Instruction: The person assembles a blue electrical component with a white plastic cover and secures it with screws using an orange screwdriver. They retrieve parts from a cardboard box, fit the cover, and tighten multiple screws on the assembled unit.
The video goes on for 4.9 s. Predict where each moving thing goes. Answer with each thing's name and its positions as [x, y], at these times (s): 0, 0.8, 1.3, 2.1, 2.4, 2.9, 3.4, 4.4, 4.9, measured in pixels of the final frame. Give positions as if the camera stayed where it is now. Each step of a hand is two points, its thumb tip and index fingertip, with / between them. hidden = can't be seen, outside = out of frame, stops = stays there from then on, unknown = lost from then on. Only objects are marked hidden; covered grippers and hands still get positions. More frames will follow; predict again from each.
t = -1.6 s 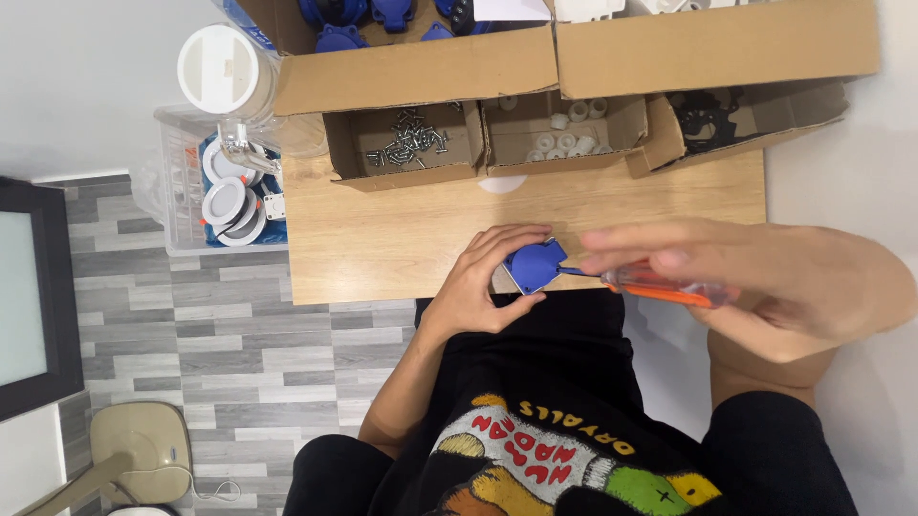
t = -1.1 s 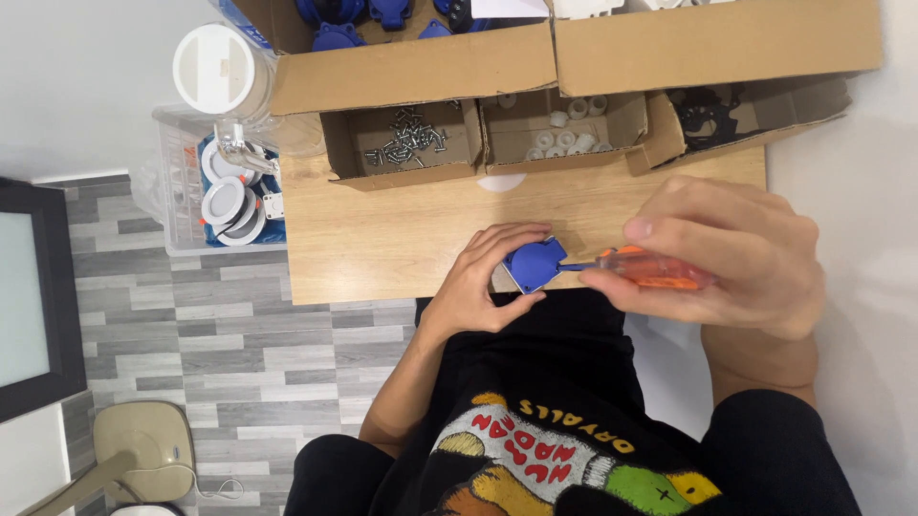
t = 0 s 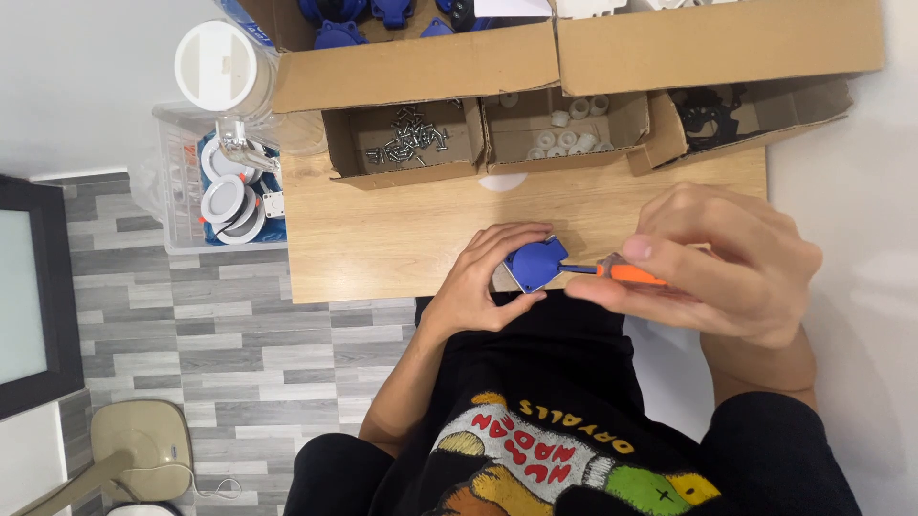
orange screwdriver: [628, 272] [622, 253] [686, 205] [514, 122] [561, 141] [688, 222] [681, 240] [745, 266] [725, 261]
small metal screw: hidden hidden hidden hidden [410, 121] [458, 216] [467, 242] [564, 286] [571, 273]
left hand: [550, 295]/[548, 237] [556, 302]/[541, 233] [557, 301]/[535, 233] [550, 286]/[526, 228] [556, 307]/[528, 231] [462, 242]/[450, 207] [477, 243]/[475, 233] [519, 285]/[553, 247] [559, 296]/[550, 234]
right hand: [567, 281]/[630, 252] [583, 256]/[644, 217] [718, 209]/[740, 186] [526, 133]/[564, 95] [595, 150]/[654, 130] [773, 235]/[854, 194] [758, 248]/[837, 214] [802, 257]/[785, 218] [754, 275]/[859, 229]

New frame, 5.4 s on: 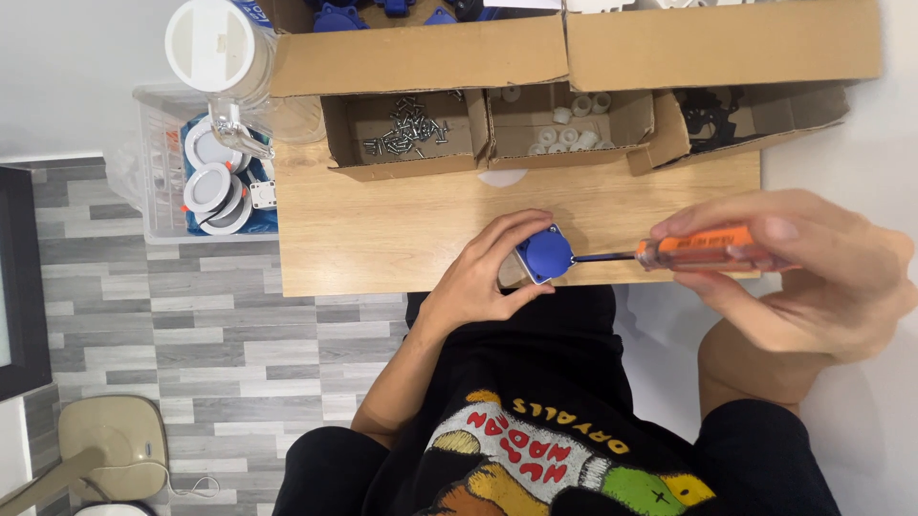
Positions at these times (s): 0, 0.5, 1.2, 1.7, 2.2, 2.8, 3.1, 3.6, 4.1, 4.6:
orange screwdriver: [688, 252] [693, 254] [694, 252] [698, 267] [692, 268] [693, 256] [689, 265] [683, 265] [689, 277] [680, 269]
right hand: [680, 272]/[770, 223] [622, 255]/[746, 196] [646, 256]/[716, 214] [727, 291]/[750, 249] [661, 291]/[733, 246] [710, 274]/[732, 235] [689, 302]/[736, 233] [602, 285]/[732, 227] [749, 267]/[664, 255] [613, 269]/[708, 233]

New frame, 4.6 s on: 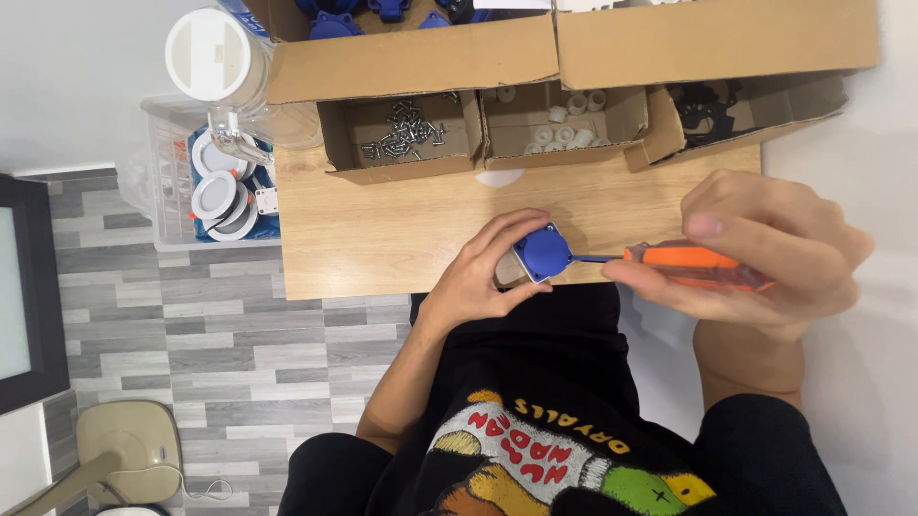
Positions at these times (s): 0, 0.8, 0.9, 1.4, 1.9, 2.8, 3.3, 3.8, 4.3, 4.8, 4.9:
orange screwdriver: [671, 262] [671, 263] [668, 258] [659, 268] [666, 272] [714, 240] [527, 119] [502, 124] [636, 182] [677, 253] [679, 257]
blue socket with white housing: [538, 255] [538, 256] [537, 256] [537, 257] [538, 257] [537, 260] [531, 240] stops
small metal screw: hidden hidden hidden hidden hidden hidden hidden hidden [448, 136] [466, 246] [467, 254]
left hand: [554, 287]/[548, 221] [554, 288]/[547, 222] [553, 288]/[547, 222] [553, 290]/[546, 222] [551, 289]/[545, 223] [552, 291]/[532, 239] [544, 269]/[518, 216] [533, 253]/[516, 206] [493, 248]/[477, 208] [475, 254]/[472, 229] [477, 254]/[476, 237]
right hand: [605, 264]/[698, 225] [625, 276]/[704, 236] [617, 270]/[691, 219] [607, 293]/[673, 236] [660, 303]/[692, 249] [802, 245]/[762, 239] [542, 139]/[573, 114] [501, 138]/[531, 120] [688, 199]/[776, 187] [759, 263]/[828, 244] [756, 264]/[829, 248]

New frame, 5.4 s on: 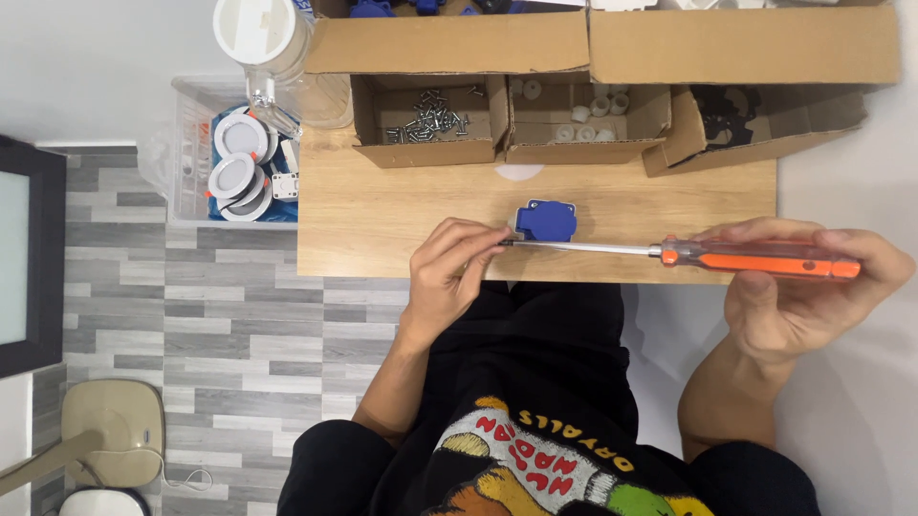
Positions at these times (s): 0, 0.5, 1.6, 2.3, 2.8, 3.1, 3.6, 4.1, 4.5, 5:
orange screwdriver: [691, 254] [765, 245] [706, 224] [702, 230] [702, 240] [703, 239] [698, 251] [699, 238] stops
blue socket with white housing: [546, 222] [549, 228] [548, 252] stops
small metal screw: [502, 242] [589, 273] [588, 245] stops
left hand: [502, 244]/[508, 231] [543, 251]/[561, 218] [563, 282]/[563, 222] [567, 286]/[564, 224] stops
right hand: [754, 269]/[832, 244] [808, 247]/outside [711, 249]/[786, 172] [673, 249]/[753, 177] [670, 254]/[746, 193] [627, 238]/[734, 185] [720, 273]/[737, 208] [633, 233]/[727, 188] [676, 256]/[716, 197] [648, 264]/[739, 202]

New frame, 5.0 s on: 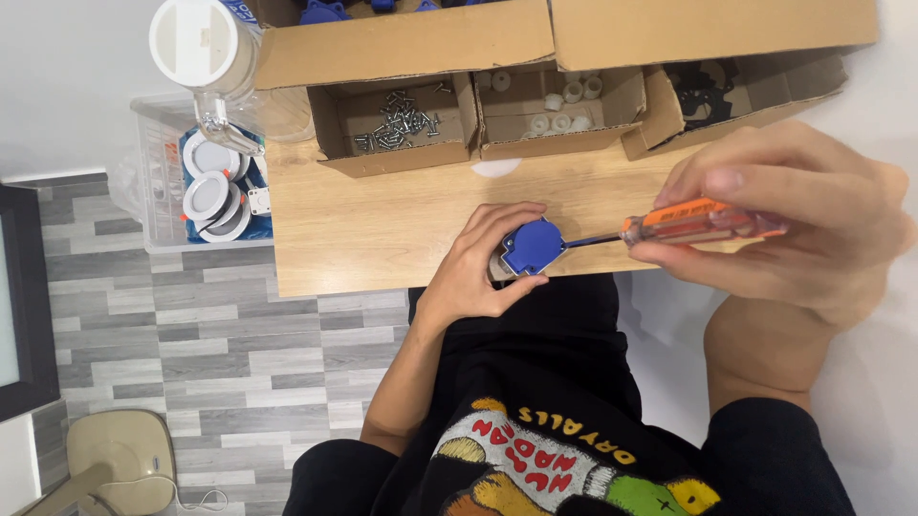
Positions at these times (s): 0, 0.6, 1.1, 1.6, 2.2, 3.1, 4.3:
orange screwdriver: [674, 225] [663, 243] [667, 239] [668, 242] [666, 255] [666, 252] [695, 205]
right hand: [627, 252]/[714, 182] [618, 280]/[696, 204] [644, 272]/[704, 204] [584, 253]/[693, 200] [707, 259]/[710, 215] [697, 260]/[691, 208] [823, 240]/[764, 207]

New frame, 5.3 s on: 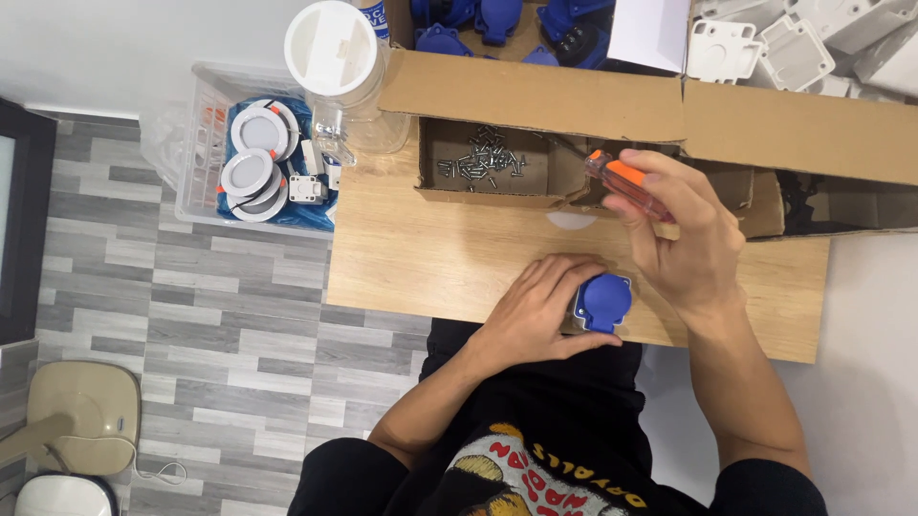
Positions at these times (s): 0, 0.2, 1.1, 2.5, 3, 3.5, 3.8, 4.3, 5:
orange screwdriver: [614, 175] [638, 189] [733, 353] [782, 353] [887, 381] [845, 367] [812, 373] [793, 372] [806, 385]
blue socket with white housing: [601, 302] [601, 304] [614, 319] [614, 319] [612, 315] [610, 325] stops
small metal screw: hidden hidden [545, 289] [561, 348] [676, 369] [696, 371] [706, 377] [684, 364] [699, 373]
left hand: [617, 342]/[607, 267] [619, 350]/[604, 271] [549, 296]/[546, 275] [596, 410]/[607, 348] [607, 345]/[643, 312] [623, 352]/[636, 315] stops
right hand: [608, 200]/[648, 183] [648, 221]/[689, 206] [822, 408]/[862, 387] [864, 366]/outside outside [843, 379]/outside [799, 382]/outside [711, 342]/[840, 325] [791, 398]/[862, 370]

